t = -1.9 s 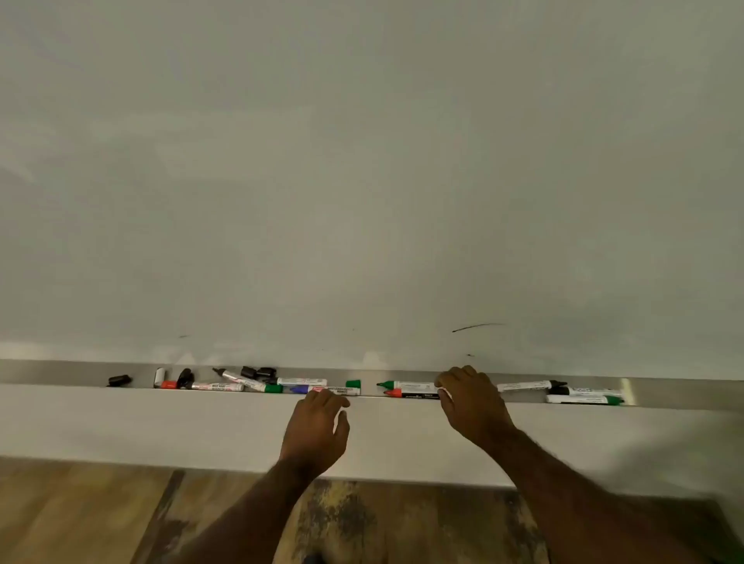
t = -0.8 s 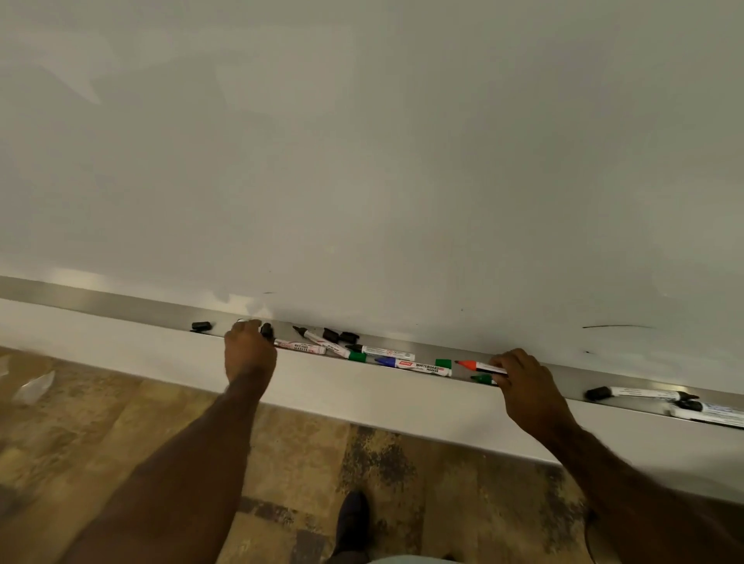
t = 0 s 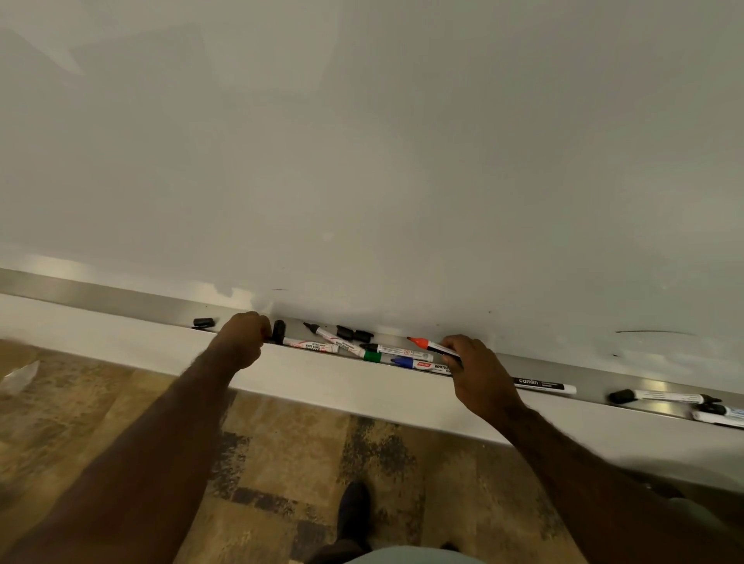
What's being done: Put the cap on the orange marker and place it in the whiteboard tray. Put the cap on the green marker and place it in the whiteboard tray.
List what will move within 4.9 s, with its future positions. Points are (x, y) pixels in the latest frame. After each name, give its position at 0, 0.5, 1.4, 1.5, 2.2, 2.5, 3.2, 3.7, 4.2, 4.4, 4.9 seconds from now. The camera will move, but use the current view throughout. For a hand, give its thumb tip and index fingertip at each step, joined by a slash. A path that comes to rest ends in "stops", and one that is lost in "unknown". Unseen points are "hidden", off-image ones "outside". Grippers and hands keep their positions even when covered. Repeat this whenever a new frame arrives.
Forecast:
orange marker: (438, 348) (422, 342) (389, 363) (395, 366) (506, 361) (517, 372) (508, 378) stops
orange cap: hidden (268, 320) (358, 353) (366, 356) (482, 352) (498, 371) (491, 376) stops
green marker: (535, 384) (535, 384) (535, 384) (535, 384) (535, 384) (535, 384) (536, 383) (529, 366) (530, 367) (530, 365) (542, 379)
green cap: (463, 364) (463, 364) (463, 364) (463, 364) (463, 364) (463, 364) (475, 366) (485, 358) (495, 360) (499, 357) (511, 372)
left hand: (252, 340)/(265, 334) (261, 315)/(262, 308) (346, 350)/(350, 344) (353, 353)/(358, 349) (392, 360)/(393, 359) (446, 352)/(447, 345) (471, 370)/(477, 363) (479, 358)/(482, 351) (482, 357)/(487, 349) (484, 352)/(484, 344) (401, 357)/(407, 348)
right hand: (443, 358)/(441, 345) (425, 353)/(424, 343) (382, 372)/(380, 359) (384, 375)/(384, 365) (523, 381)/(523, 367) (541, 389)/(542, 382) (532, 385)/(527, 375) (525, 372)/(519, 355) (519, 366)/(511, 355) (523, 366)/(517, 355) (548, 382)/(546, 374)

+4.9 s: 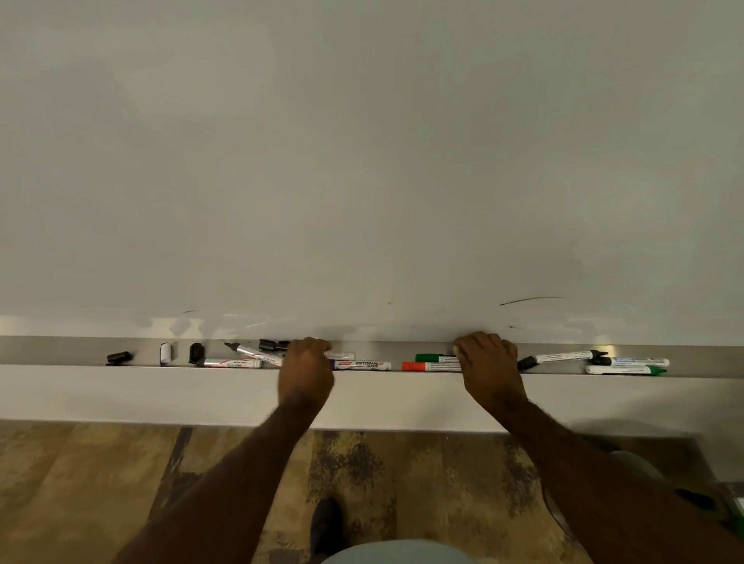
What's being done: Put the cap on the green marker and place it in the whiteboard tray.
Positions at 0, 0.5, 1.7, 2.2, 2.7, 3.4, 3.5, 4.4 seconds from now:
green marker: (625, 370) (625, 370) (528, 322) (453, 337) (451, 342) (453, 348) stops
green cap: hidden hidden (358, 335) (407, 340) (421, 345) stops
black marker: (570, 356) (570, 356) (570, 356) (570, 356) (570, 356) (570, 356) (570, 356) (594, 359)
left hand: (321, 359)/(327, 350) (292, 373)/(303, 360) (355, 334)/(354, 327) (399, 341)/(398, 332) (413, 346)/(411, 341) (416, 343)/(415, 340) (411, 342)/(410, 341) (402, 349)/(397, 340)
right hand: (462, 362)/(460, 354) (565, 379)/(568, 360) (548, 313)/(555, 312) (477, 334)/(476, 331) (472, 338)/(473, 338) (477, 343)/(484, 340) (483, 346)/(488, 342) (544, 357)/(539, 341)

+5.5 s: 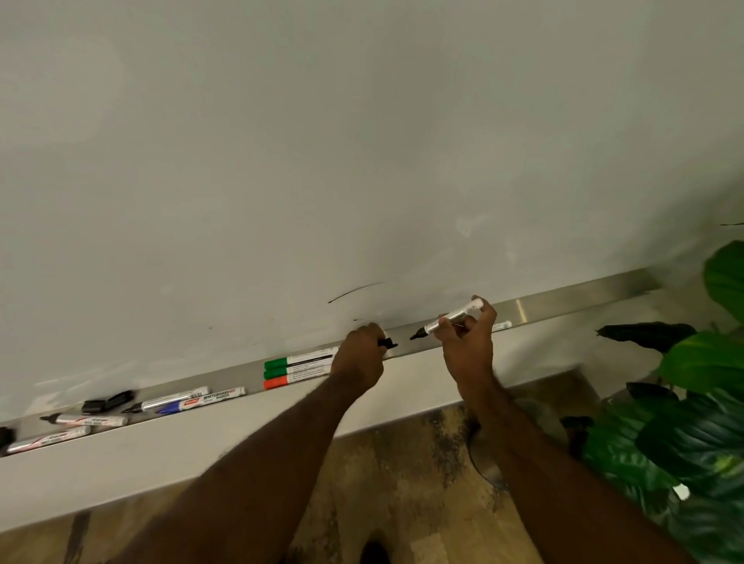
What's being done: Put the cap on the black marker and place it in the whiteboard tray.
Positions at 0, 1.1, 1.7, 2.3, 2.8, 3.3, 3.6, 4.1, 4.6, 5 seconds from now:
black marker: (448, 319) (422, 334) (406, 330) (407, 349) stops
black marker: (498, 327) (498, 327) (478, 333) (403, 325) (336, 348) (312, 355) (280, 367) (302, 368) (342, 367) (401, 339)
black cap: (120, 399) (120, 399) (120, 399) (120, 399) (128, 396) (122, 390) (203, 378) (269, 372) (314, 370) (383, 341)
left hand: (382, 348)/(382, 343) (378, 353)/(381, 345) (371, 341)/(372, 339) (212, 371)/(215, 359) (109, 420)/(128, 406) (113, 406)/(113, 398) (198, 393)/(200, 377) (260, 383)/(262, 367) (307, 371)/(310, 359) (276, 383)/(275, 372)
right hand: (439, 319)/(471, 298) (410, 335)/(436, 314) (479, 346)/(476, 327) (409, 332)/(399, 322) (339, 354)/(334, 342) (314, 358)/(310, 345) (282, 373)/(281, 358) (300, 369)/(297, 355) (341, 370)/(338, 362) (414, 344)/(404, 336)

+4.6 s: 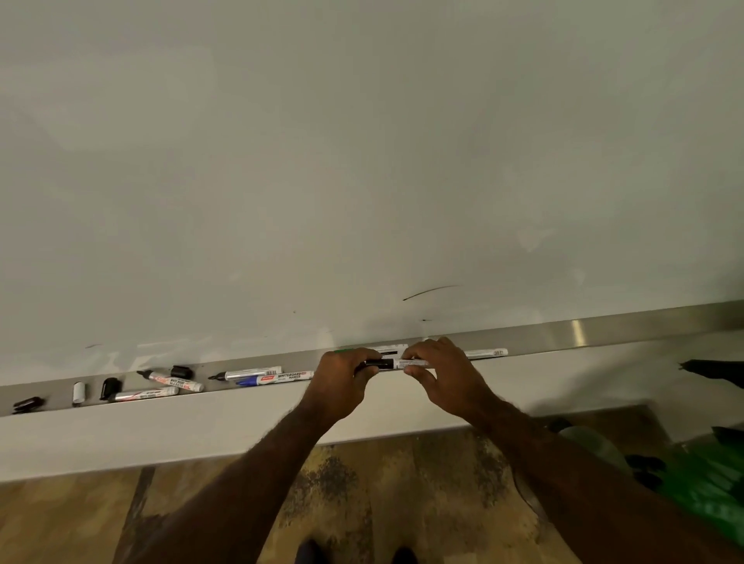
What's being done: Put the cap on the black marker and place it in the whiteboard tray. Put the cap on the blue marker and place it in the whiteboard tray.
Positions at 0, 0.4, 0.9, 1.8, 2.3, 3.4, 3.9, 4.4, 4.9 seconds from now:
black marker: (409, 364) (466, 345) stops
black cap: (380, 364) (445, 344) stops
black marker: (246, 373) (246, 373) (246, 373) (223, 376) (209, 360) (333, 355) (465, 336) (466, 337) (472, 338)
black cap: (181, 372) (181, 372) (181, 372) (180, 369) (179, 368) (309, 356) (446, 335) (444, 338) (441, 339)
left hand: (376, 363)/(379, 352) (344, 371)/(343, 360) (207, 397)/(209, 385) (188, 367)/(186, 372) (163, 370)/(173, 364) (268, 356)/(274, 351) (216, 394)/(227, 393) (217, 394)/(228, 394) (201, 400)/(203, 384)
right hand: (408, 367)/(404, 359) (479, 351)/(469, 342) (389, 354)/(390, 348) (228, 379)/(227, 370) (211, 365)/(208, 360) (341, 364)/(323, 351) (479, 349)/(464, 333) (478, 351)/(470, 339) (347, 353)/(350, 348)

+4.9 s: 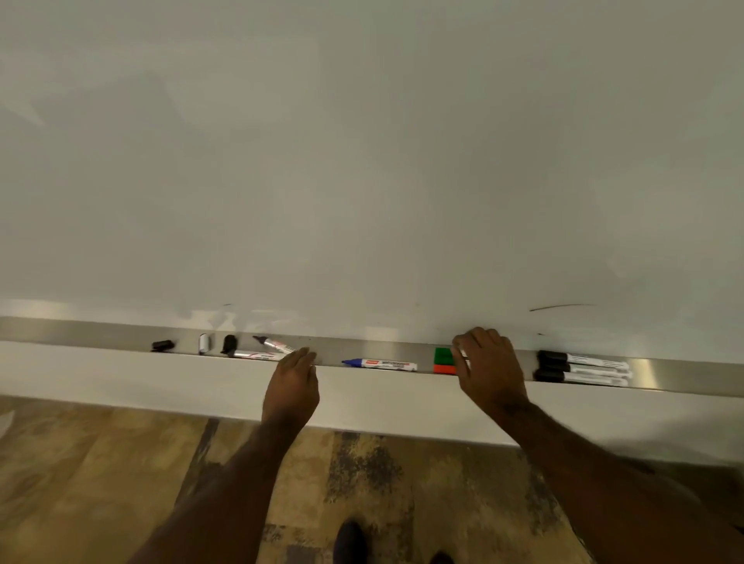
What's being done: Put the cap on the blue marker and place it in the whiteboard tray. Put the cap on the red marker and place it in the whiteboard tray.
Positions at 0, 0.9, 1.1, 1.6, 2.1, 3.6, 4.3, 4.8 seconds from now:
blue marker: (380, 364) (367, 363) (362, 349) (328, 353) (352, 361) (383, 364) stops
white cap with blue clip: (203, 344) (199, 331) (198, 328) (297, 342) (334, 357) (348, 361) stops
black marker with red label: (274, 344) (274, 344) (274, 344) (274, 344) (274, 344) (262, 335) (289, 332) (338, 334)
black cap: (229, 343) (229, 343) (229, 343) (229, 343) (229, 343) (235, 337) (267, 332) (314, 330)
left hand: (311, 372)/(312, 356) (205, 343)/(202, 336) (205, 335)/(201, 329) (292, 341)/(291, 336) (321, 355)/(321, 353) (229, 332)/(227, 331) (258, 325)/(258, 327) (305, 320)/(305, 324)
right hand: (458, 353)/(460, 349) (373, 368)/(373, 364) (369, 357)/(371, 355) (329, 359)/(333, 349) (359, 365)/(361, 360) (287, 346)/(281, 330) (312, 343)/(304, 326) (357, 342)/(350, 331)

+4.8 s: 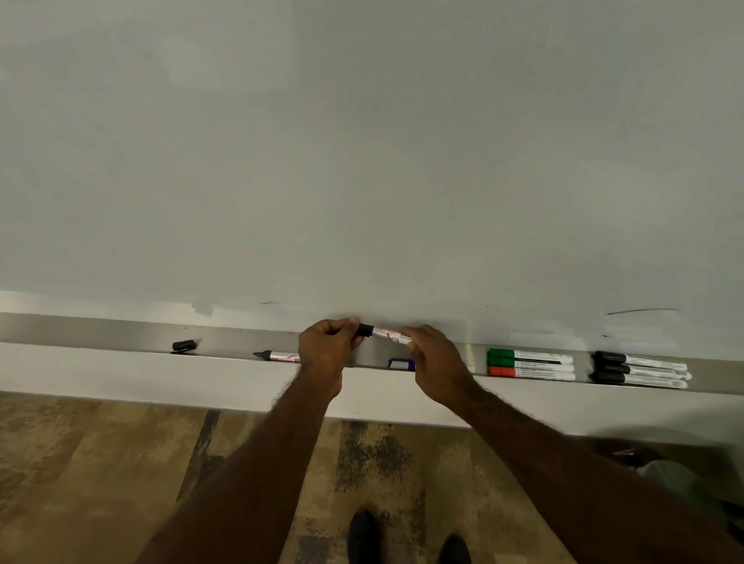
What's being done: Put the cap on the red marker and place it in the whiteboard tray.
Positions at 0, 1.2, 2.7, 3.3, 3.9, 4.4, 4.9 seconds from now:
black marker with red label: (389, 335) (435, 355) stops
black cap: (364, 330) (402, 353) (402, 353) (402, 353) hidden hidden hidden
black marker with red label: (284, 357) (284, 354) (356, 352) (433, 338) (447, 346) stops
black cap: (184, 345) (190, 346) (330, 341) (399, 335) (401, 339) stops
left hand: (354, 320)/(355, 324) (177, 357)/(180, 334) (322, 336)/(322, 329) (389, 337)/(384, 328) (427, 369)/(424, 345) (448, 391)/(426, 346) (447, 385)/(428, 345)
right hand: (412, 344)/(401, 330) (308, 358)/(305, 344) (365, 356)/(357, 339) (443, 345)/(457, 331) (531, 361)/(540, 348) (522, 390)/(540, 351) (653, 372)/(681, 355)

